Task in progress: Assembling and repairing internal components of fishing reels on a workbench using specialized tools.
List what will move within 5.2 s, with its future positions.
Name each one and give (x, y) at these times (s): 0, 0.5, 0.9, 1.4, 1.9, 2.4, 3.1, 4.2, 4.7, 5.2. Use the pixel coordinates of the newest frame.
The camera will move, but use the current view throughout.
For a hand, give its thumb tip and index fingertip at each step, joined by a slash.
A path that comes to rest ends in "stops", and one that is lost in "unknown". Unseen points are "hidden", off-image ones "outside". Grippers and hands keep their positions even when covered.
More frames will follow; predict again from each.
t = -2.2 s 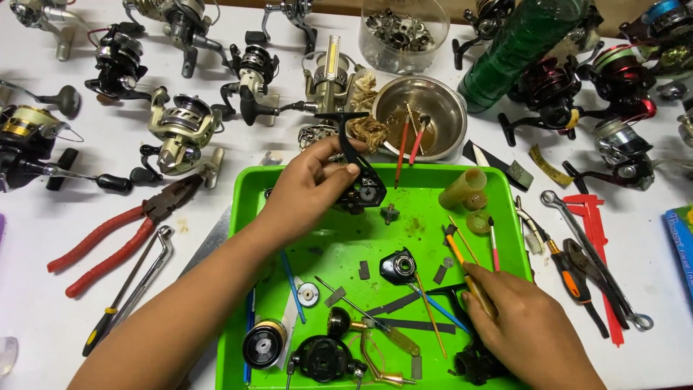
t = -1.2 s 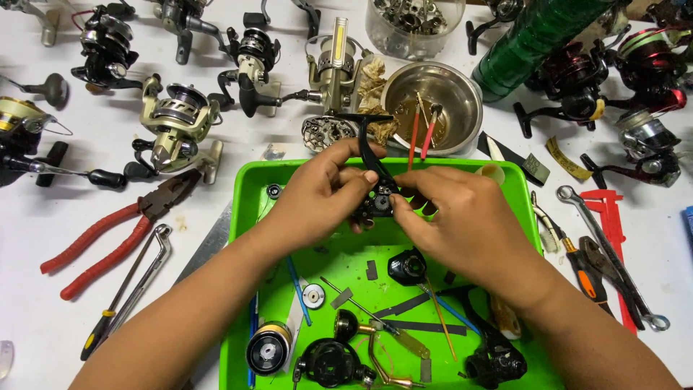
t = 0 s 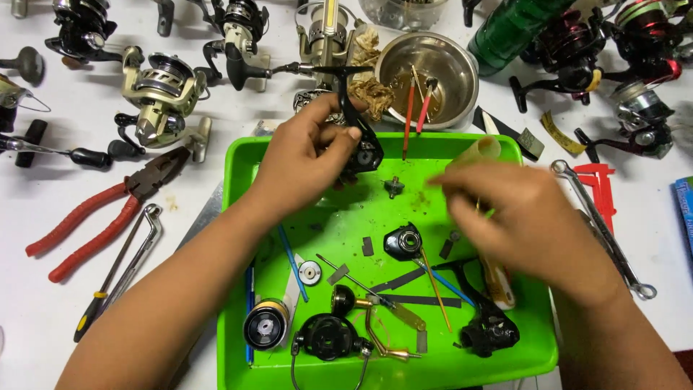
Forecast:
black reel body with exposed gears: (362, 143) (337, 125) (335, 120) (341, 118) (326, 105) (308, 103) (348, 144) (365, 185) (381, 174) (381, 174)
small gray metal slider: hidden (316, 227) (316, 227) (316, 227) (316, 227) (363, 225) (460, 221) (445, 212) (450, 208) (450, 150)
left hand: (354, 134)/(364, 112) (324, 105)/(334, 92) (320, 105)/(331, 90) (324, 107)/(336, 90) (313, 99)/(322, 86) (301, 88)/(308, 74) (346, 135)/(348, 122) (355, 177)/(345, 180) (334, 166)/(324, 156) (441, 159)/(460, 122)
right hand: (454, 195)/(429, 184) (418, 251)/(434, 258) (461, 234)/(441, 217) (573, 125)/(527, 105) (423, 175)/(416, 163) (341, 235)/(332, 231) (468, 228)/(460, 221) (447, 218)/(443, 208) (452, 211)/(450, 204) (454, 161)/(463, 123)

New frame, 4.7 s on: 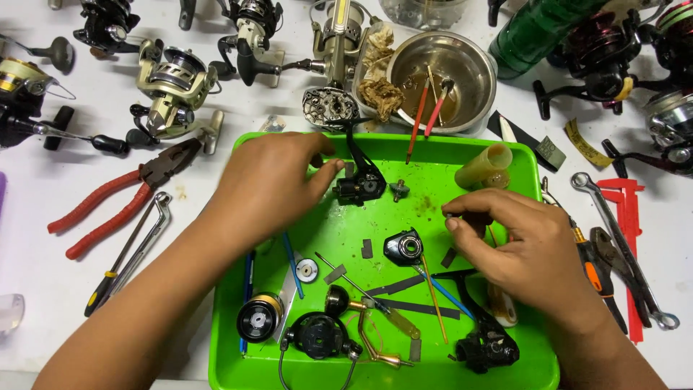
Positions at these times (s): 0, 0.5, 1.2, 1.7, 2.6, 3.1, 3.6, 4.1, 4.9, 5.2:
small gray metal slider: (449, 217) (450, 158) (399, 122) (392, 114) (388, 110) (390, 112) (390, 114) (389, 112) (389, 112) (394, 116)
pink-handled brush: (512, 253) (512, 253) (512, 253) (521, 237) (512, 259) outside (595, 219) (556, 214) (563, 200) (564, 192)
small round grease cup: (498, 203) (498, 203) (498, 203) (498, 203) (533, 190) (516, 226) (516, 226) (516, 226) (507, 205) (508, 204)
left hand: (336, 166)/(328, 155) (436, 167)/(460, 129) (387, 123)/(394, 115) (381, 117)/(384, 107) (380, 117)/(384, 104) (382, 117)/(387, 107) (379, 117)/(381, 107) (380, 117)/(382, 107) (381, 117)/(384, 105) (384, 122)/(387, 110)
right hand: (451, 220)/(450, 213) (453, 169)/(466, 130) (603, 151)/(604, 143) (530, 259)/(530, 257) (550, 243)/(524, 226) (690, 207)/outside (564, 222)/(577, 213) (534, 221)/(540, 212) (541, 203)/(546, 194) (540, 199)/(540, 196)

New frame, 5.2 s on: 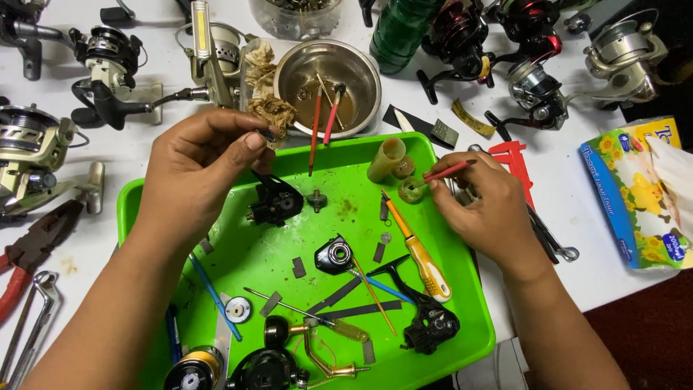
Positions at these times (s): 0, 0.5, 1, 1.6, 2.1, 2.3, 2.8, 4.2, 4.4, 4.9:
small gray metal slider: (267, 135) (270, 138) (270, 139) (272, 138) (284, 148) (301, 168) (322, 197) (320, 191) (320, 194) (323, 199)
pink-handled brush: (446, 171) (441, 185) (444, 180) (441, 171) (496, 151) (483, 169) (426, 211) (396, 233) (397, 242) (408, 217)
left hand: (261, 142)/(264, 129) (264, 142)/(267, 131) (264, 144)/(267, 131) (265, 144)/(265, 130) (272, 156)/(277, 141) (291, 174)/(298, 164) (310, 202)/(317, 192) (311, 194)/(322, 183) (308, 196)/(322, 184) (314, 203)/(323, 193)
right hand: (434, 181)/(433, 178) (425, 190)/(427, 178) (427, 186)/(430, 179) (427, 178)/(427, 175) (469, 158)/(480, 149) (445, 180)/(461, 163) (407, 213)/(411, 206) (377, 224)/(383, 223) (372, 231)/(373, 224) (381, 212)/(387, 205)

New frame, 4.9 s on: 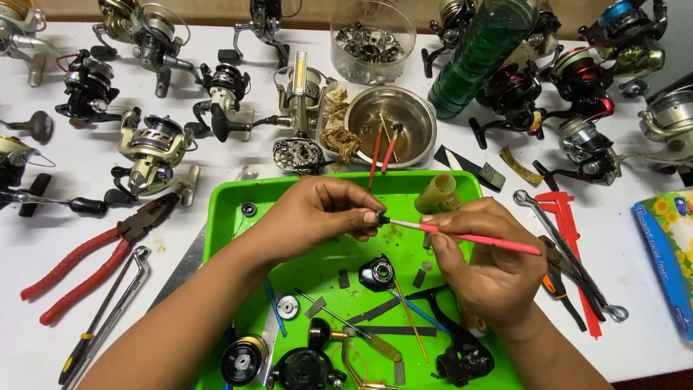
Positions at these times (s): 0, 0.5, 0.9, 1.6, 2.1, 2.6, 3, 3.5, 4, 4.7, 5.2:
small gray metal slider: (381, 218) (378, 215) (380, 216) (381, 219) (380, 219) (381, 219) (381, 219) (380, 218) (380, 219) (373, 204) (373, 204)
pink-handled brush: (463, 235) (465, 244) (456, 242) (453, 253) (459, 252) (463, 242) (458, 241) (453, 248) (469, 239) (485, 263) (487, 267)
left hand: (374, 219)/(382, 213) (372, 214)/(378, 209) (373, 217)/(381, 210) (373, 220)/(380, 215) (374, 220)/(379, 216) (372, 219)/(378, 214) (370, 219)/(377, 212) (370, 219)/(380, 211) (373, 220)/(380, 213) (368, 204)/(372, 199) (367, 205)/(373, 199)
right hand: (435, 233)/(442, 227) (437, 237)/(446, 230) (432, 234)/(435, 229) (425, 243)/(431, 243) (432, 243)/(435, 241) (437, 234)/(444, 230) (433, 235)/(438, 228) (426, 240)/(430, 235) (447, 229)/(453, 228) (475, 258)/(478, 253) (480, 258)/(480, 255)

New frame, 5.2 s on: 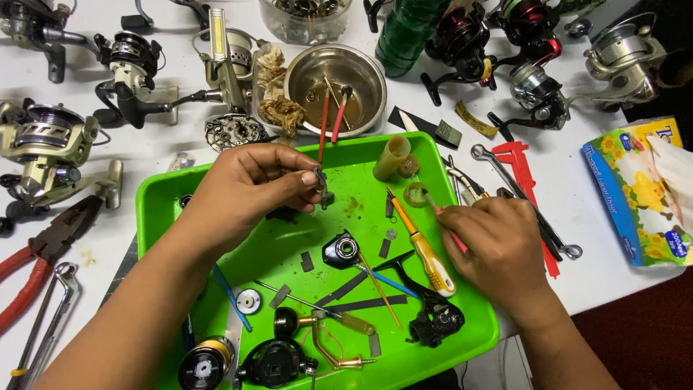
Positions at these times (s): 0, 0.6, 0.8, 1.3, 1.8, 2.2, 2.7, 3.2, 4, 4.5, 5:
small gray metal slider: (321, 179) (320, 177) (318, 175) (316, 173) (292, 147) (274, 123) (276, 124) (279, 126) (286, 133) (280, 134) (307, 164)
pink-handled brush: (448, 227) (443, 223) (429, 227) (407, 202) (407, 202) (407, 202) (407, 202) (407, 202) (407, 202) hidden hidden
left hand: (313, 181)/(320, 173) (313, 180)/(318, 174) (311, 178)/(315, 171) (306, 176)/(314, 167) (286, 154)/(293, 145) (262, 130)/(269, 120) (266, 130)/(272, 118) (271, 130)/(275, 121) (278, 137)/(281, 128) (271, 137)/(276, 126) (300, 174)/(301, 160)
right hand: (440, 219)/(440, 217) (433, 222)/(431, 214) (434, 226)/(429, 220) (362, 203)/(368, 194) (312, 178)/(314, 168) (303, 206)/(300, 204) (305, 218)/(294, 206) (304, 216)/(295, 205) (312, 204)/(304, 196) (322, 178)/(308, 173) (312, 170)/(307, 163)

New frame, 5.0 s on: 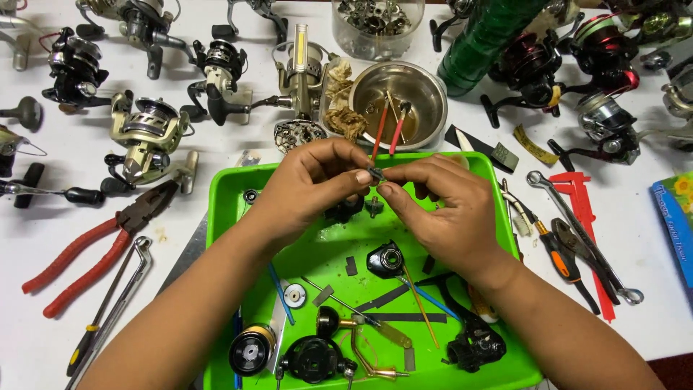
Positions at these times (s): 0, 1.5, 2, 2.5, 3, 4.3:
black reel body with exposed gears: (345, 207) (340, 202) (343, 202) (351, 206) (364, 202) (383, 175)
small gray metal slider: (376, 174) (383, 192) (384, 200) (376, 228) (387, 210) (393, 190)
left hand: (367, 182)/(368, 169) (330, 170)/(304, 149) (331, 166)/(315, 154) (351, 174)/(346, 161) (345, 145)/(339, 142) (382, 197)/(386, 132)
right hand: (382, 181)/(379, 174) (391, 187)/(389, 186) (394, 197)/(391, 198) (383, 225)/(380, 222) (395, 210)/(394, 204) (404, 189)/(402, 184)

